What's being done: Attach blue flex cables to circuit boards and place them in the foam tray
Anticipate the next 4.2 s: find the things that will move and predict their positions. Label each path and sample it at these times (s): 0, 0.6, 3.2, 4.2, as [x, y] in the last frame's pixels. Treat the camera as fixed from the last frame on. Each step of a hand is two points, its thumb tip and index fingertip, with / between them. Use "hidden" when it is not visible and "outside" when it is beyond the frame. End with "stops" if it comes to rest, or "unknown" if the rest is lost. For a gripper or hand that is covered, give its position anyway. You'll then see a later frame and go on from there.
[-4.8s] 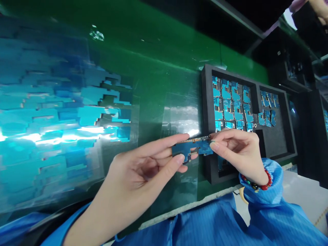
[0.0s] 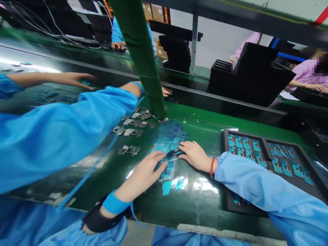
silver circuit board: hidden hidden [203, 162] [211, 162]
blue flex film piece: [173, 154] [179, 146] [226, 159] [218, 162]
left hand: [169, 161]/[168, 157] [179, 140]/[180, 142] [205, 155]/[203, 154] [209, 159]/[210, 155]
right hand: [178, 158]/[178, 150] [193, 150]/[183, 150] [238, 168]/[237, 165] [228, 163]/[230, 165]

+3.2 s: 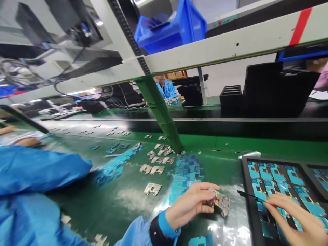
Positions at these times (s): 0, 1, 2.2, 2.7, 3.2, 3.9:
silver circuit board: [219, 202] [228, 203] [231, 208] stops
blue flex film piece: [250, 196] [238, 204] [230, 209] stops
left hand: [219, 193]/[219, 190] [224, 200]/[226, 192] [229, 217]/[228, 200] [229, 216]/[227, 198] [229, 214]/[227, 199] [231, 214]/[227, 204]
right hand: [270, 212]/[268, 206] [249, 206]/[254, 208] [243, 210]/[246, 211] [243, 210]/[246, 211] [242, 209]/[246, 211] [242, 211]/[245, 214]

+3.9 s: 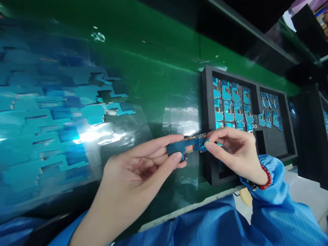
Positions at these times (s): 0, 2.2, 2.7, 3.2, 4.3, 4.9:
silver circuit board: [187, 146] [266, 139] [266, 137] hidden hidden hidden
blue flex film piece: [185, 146] [266, 139] [266, 137] hidden hidden hidden
right hand: [205, 145]/[208, 147] [261, 144]/[260, 130] [261, 141]/[261, 128] [271, 134]/[270, 129] outside [130, 109]/[125, 83]

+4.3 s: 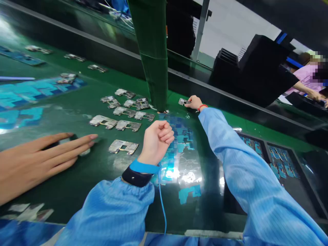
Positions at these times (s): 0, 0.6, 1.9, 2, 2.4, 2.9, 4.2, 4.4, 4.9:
silver circuit board: [183, 102] [179, 128] [176, 128] [177, 128] [174, 128] [199, 142] [228, 157] stops
blue flex film piece: hidden hidden hidden [182, 147] [179, 148] [219, 154] [219, 168] stops
left hand: [168, 123]/[164, 129] [178, 122]/[180, 125] [174, 122]/[178, 123] [175, 123]/[178, 124] [175, 123]/[178, 123] [196, 137]/[197, 139] [220, 174]/[220, 161] stops
right hand: [186, 105]/[187, 102] [191, 148]/[192, 136] [187, 149]/[188, 144] [188, 146]/[189, 145] [188, 148]/[185, 150] [229, 157]/[228, 158] [228, 168]/[230, 165] stops

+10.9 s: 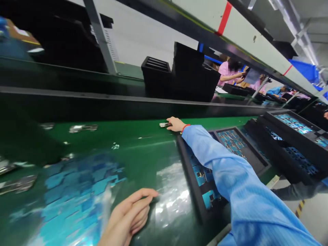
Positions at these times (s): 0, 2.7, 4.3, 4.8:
silver circuit board: [165, 124] [128, 193] [149, 192] [153, 190]
blue flex film piece: hidden [186, 170] [179, 179] [175, 184]
left hand: [153, 192]/[156, 195] [132, 172]/[138, 178] [157, 187]/[154, 185] unknown
right hand: [165, 126]/[165, 122] [196, 164]/[195, 156] [188, 172]/[192, 171] [187, 177]/[191, 176]

